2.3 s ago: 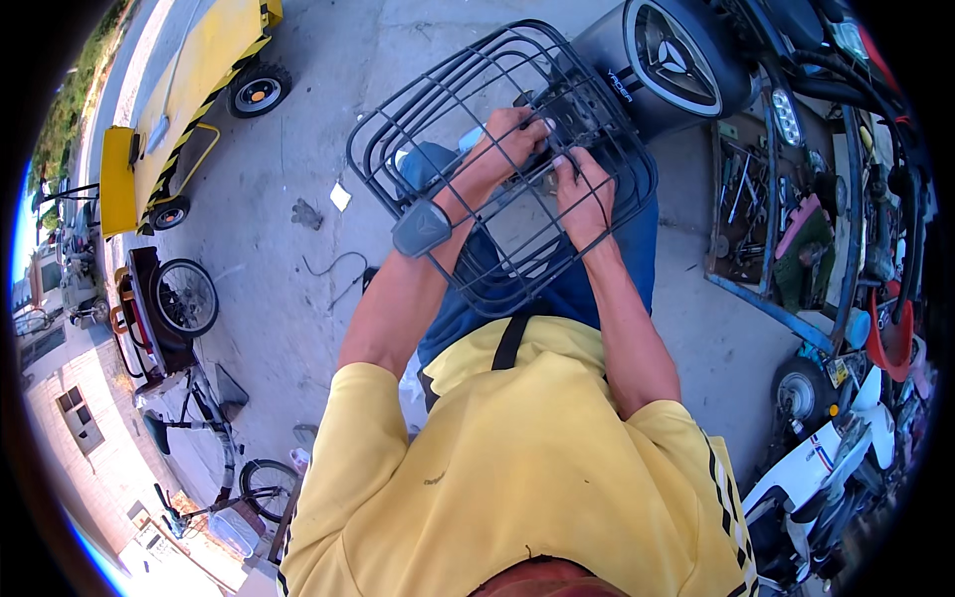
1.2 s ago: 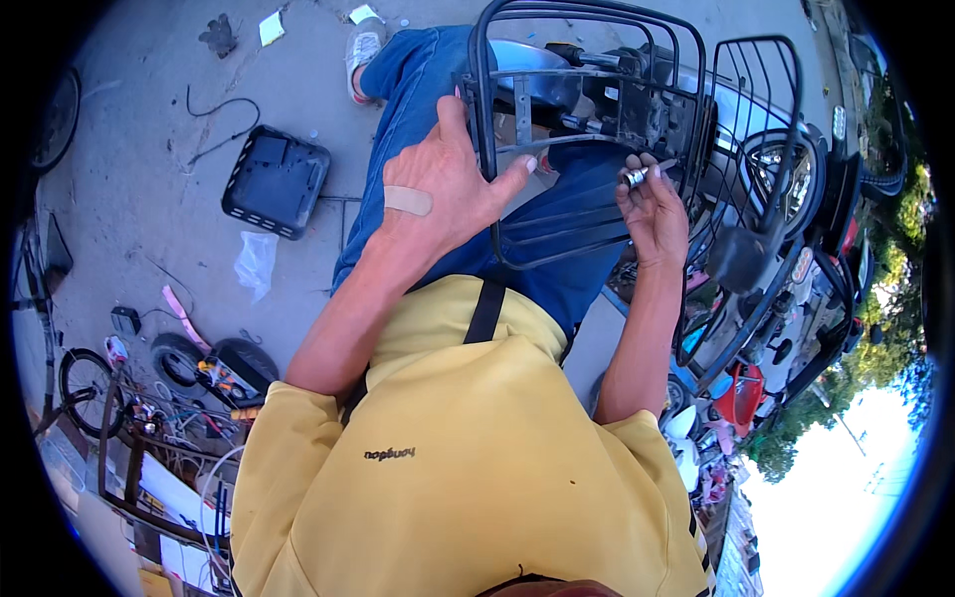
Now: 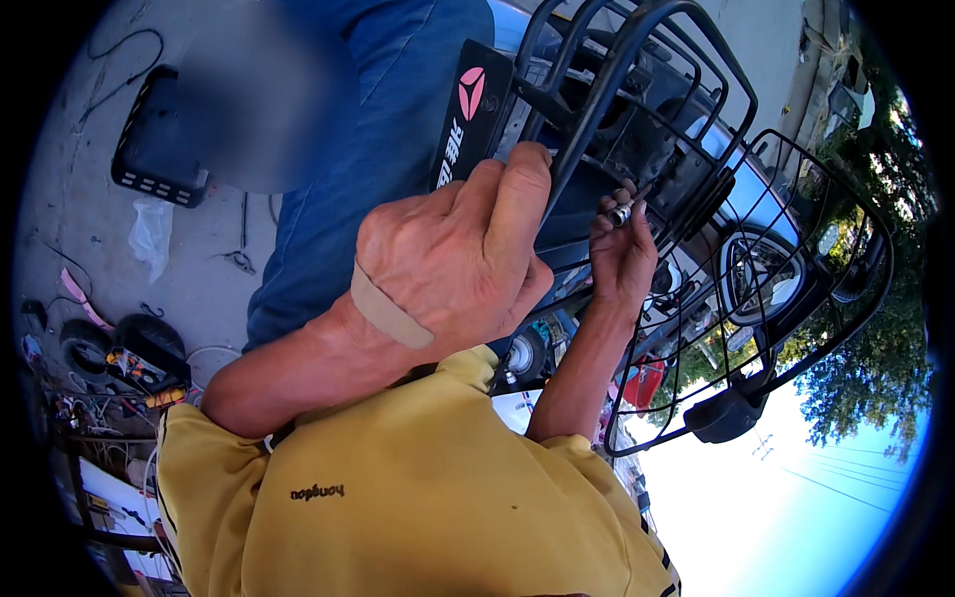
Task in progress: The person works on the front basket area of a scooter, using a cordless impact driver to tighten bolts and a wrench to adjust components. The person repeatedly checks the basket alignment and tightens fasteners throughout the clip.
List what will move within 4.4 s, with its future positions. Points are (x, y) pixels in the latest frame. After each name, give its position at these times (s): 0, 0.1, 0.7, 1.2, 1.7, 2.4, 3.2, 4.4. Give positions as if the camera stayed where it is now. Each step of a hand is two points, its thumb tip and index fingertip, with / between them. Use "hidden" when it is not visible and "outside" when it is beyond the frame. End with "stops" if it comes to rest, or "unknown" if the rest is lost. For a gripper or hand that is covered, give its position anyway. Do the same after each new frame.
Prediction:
black wire basket lid: (754, 298) (753, 295) (738, 296) (716, 283) (608, 212) (620, 195) stops
black metal scooter basket: (627, 142) (626, 139) (622, 131) (634, 143) (639, 200) (587, 151) stops
small silver socket tool: (619, 215) (621, 213) (624, 205) (632, 196) (622, 175) (576, 128) (597, 129) (601, 133)
left hand: (508, 236)/(529, 137) (505, 232)/(529, 135) (495, 225)/(525, 147) (503, 220)/(520, 142) (568, 255)/(611, 233) (624, 150)/(569, 142) (623, 163)/(606, 136) (601, 155)/(608, 137)
right hand: (644, 205)/(628, 182) (647, 203)/(630, 180) (647, 197)/(634, 175) (656, 192)/(649, 171) (643, 179)/(642, 164) (598, 137)/(604, 121) (620, 138)/(618, 129) (633, 140)/(620, 130)

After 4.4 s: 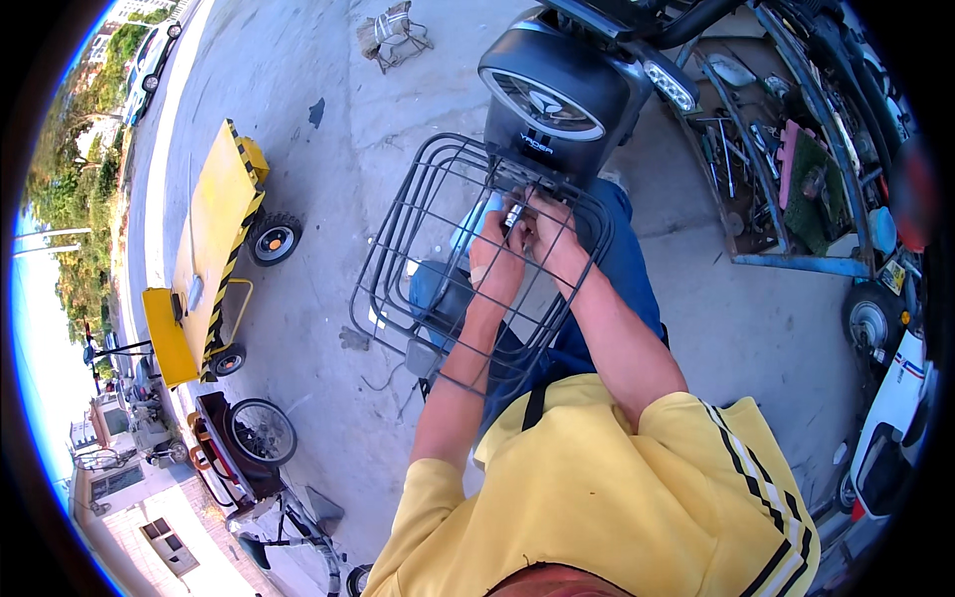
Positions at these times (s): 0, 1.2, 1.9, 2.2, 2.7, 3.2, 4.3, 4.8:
black wire basket lid: (475, 266) (475, 266) (530, 160) (534, 178) (534, 153) (552, 180) (410, 277) (397, 306)
black metal scooter basket: (489, 249) (489, 249) (489, 249) (489, 249) (489, 249) (489, 249) (489, 249) (466, 230)
small silver socket tool: (512, 216) (512, 217) (552, 231) (518, 230) (523, 228) hidden (546, 227) (554, 204)
left hand: (518, 227)/(512, 214) (490, 251)/(490, 238) (475, 232)/(484, 223) (477, 228)/(482, 221) (484, 220)/(488, 212) (497, 296)/(459, 266) (467, 354)/(424, 325) (449, 315)/(391, 298)
right hand: (526, 186)/(518, 196) (518, 192)/(509, 199) (523, 221)/(517, 213) (517, 235)/(517, 227) (519, 224)/(514, 222) (523, 206)/(512, 204) (542, 206)/(533, 203) (548, 192)/(541, 188)

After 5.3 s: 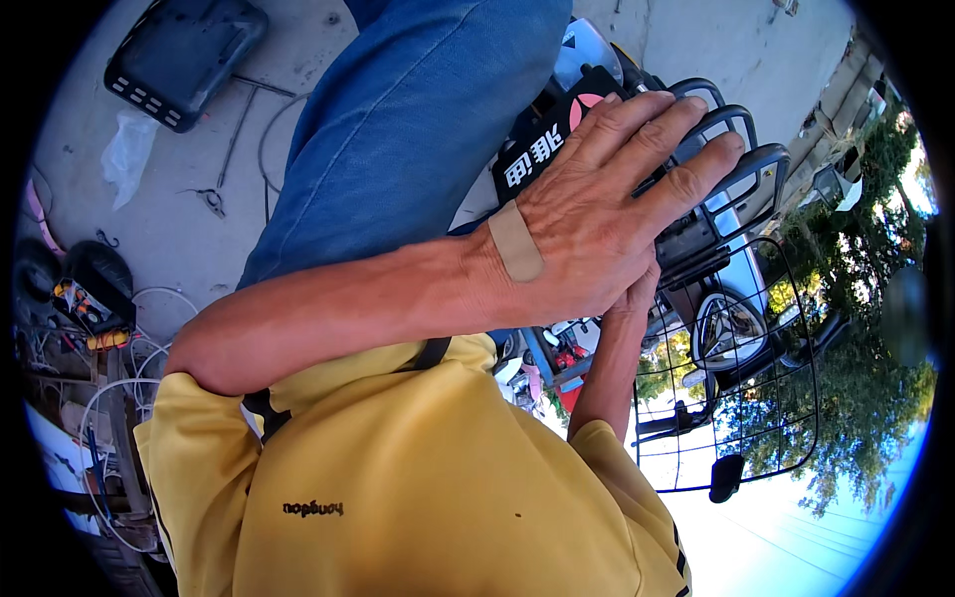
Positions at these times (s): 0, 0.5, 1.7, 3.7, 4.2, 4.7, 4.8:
black metal scooter basket: (679, 191) (682, 197) (670, 210) (597, 164) stops
small silver socket tool: hidden hidden (635, 177) (613, 131) (611, 127) (603, 126) (604, 122)
left hand: (636, 239)/(725, 151) (619, 254)/(725, 171) (631, 235)/(704, 145) unknown
right hand: (641, 232)/(642, 216) (635, 230)/(630, 208) (653, 187)/(656, 175) (629, 146)/(635, 139) (632, 143)/(635, 136) (621, 140)/(633, 139) (623, 141)/(635, 141)

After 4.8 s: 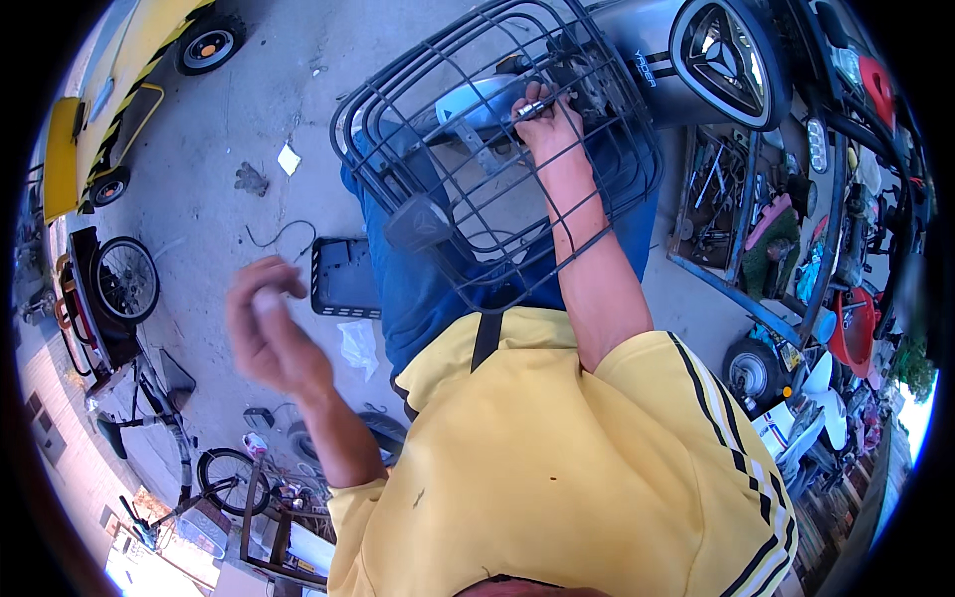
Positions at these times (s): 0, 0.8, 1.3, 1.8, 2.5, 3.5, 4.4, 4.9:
black metal scooter basket: (497, 137) (497, 137) (497, 137) (487, 131) (472, 130) (504, 127) (519, 134) (520, 125)
small silver socket tool: (531, 109) (539, 111) (532, 100) (530, 88) (517, 88) (534, 72) hidden hidden
left hand: (275, 327)/(280, 297) (538, 106)/(530, 107) (539, 106)/(530, 108) (530, 93)/(523, 98) (526, 91)/(517, 88) (548, 95)/(547, 83) (564, 98)/(569, 91) (569, 99)/(570, 88)
right hand: (566, 96)/(554, 90) (557, 103)/(546, 96) (571, 202)/(529, 197) (550, 207)/(572, 183) (532, 215)/(565, 186) (565, 210)/(567, 186) (581, 207)/(579, 179) (581, 210)/(578, 176)

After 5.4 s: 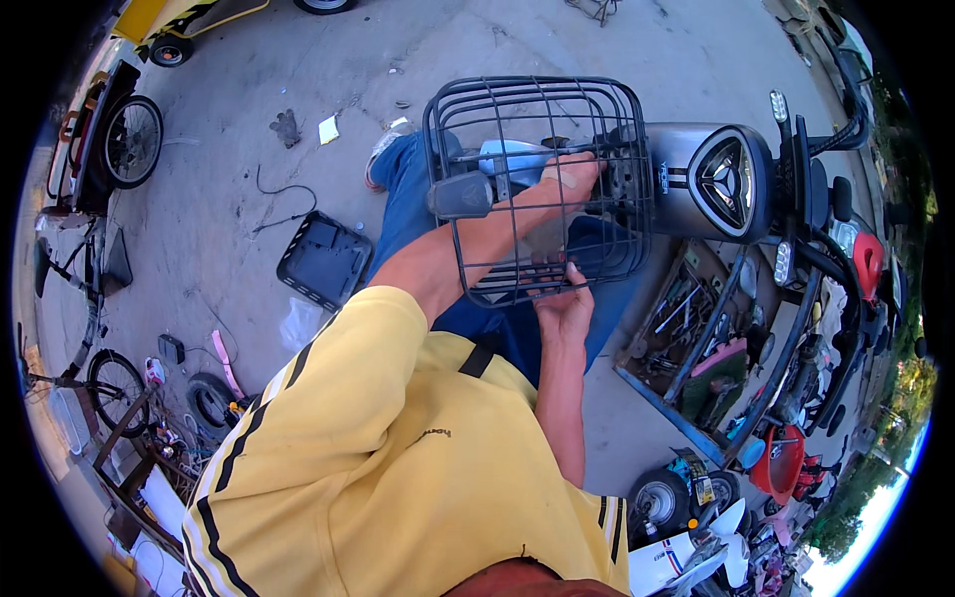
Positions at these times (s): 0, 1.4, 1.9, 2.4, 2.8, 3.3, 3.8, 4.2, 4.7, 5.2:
black wire basket lid: (534, 187) (534, 187) (534, 187) (534, 187) (534, 187) (534, 187) (534, 187) (534, 187) (533, 189) (732, 203)
left hand: (590, 181)/(595, 173) (587, 174)/(583, 168) (580, 172)/(578, 164) (574, 170)/(570, 167) (571, 173)/(567, 176) (574, 173)/(568, 172) (583, 176)/(574, 181) (587, 185)/(587, 174) (574, 185)/(571, 183) (595, 180)/(592, 186)
right hand: (572, 268)/(563, 255) (569, 227)/(571, 214) (559, 171)/(557, 168) (557, 172)/(563, 171) (564, 176)/(558, 167) (532, 286)/(504, 270) (776, 548)/(763, 577) (608, 319)/(578, 328) (605, 288)/(588, 282) (710, 310)/(706, 291)

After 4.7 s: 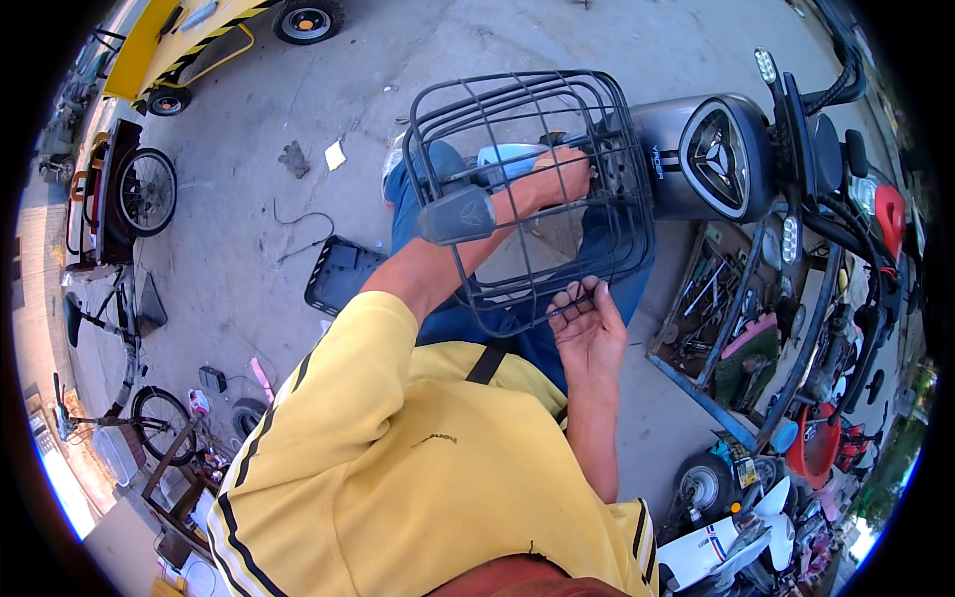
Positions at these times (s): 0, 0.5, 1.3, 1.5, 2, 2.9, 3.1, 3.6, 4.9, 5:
black wire basket lid: (522, 199) (727, 184) (757, 178) (757, 178) (757, 178) (757, 178) (757, 178) (757, 178) (726, 150) (731, 148)
left hand: (579, 181)/(575, 180) (596, 174)/(594, 181) (602, 174)/(601, 192) (591, 175)/(589, 179) (603, 165)/(601, 162) (605, 179)/(608, 172) (605, 190)/(609, 176) (580, 176)/(577, 181) (568, 174)/(578, 168) (566, 177)/(576, 166)
right hand: (610, 287)/(590, 283) (717, 300)/(711, 281) (686, 226)/(687, 210) (667, 206)/(666, 194) (669, 176)/(652, 171) (703, 198)/(665, 180) (727, 208)/(685, 184) (707, 239)/(731, 214) (774, 265)/(817, 259) (783, 266)/(820, 261)

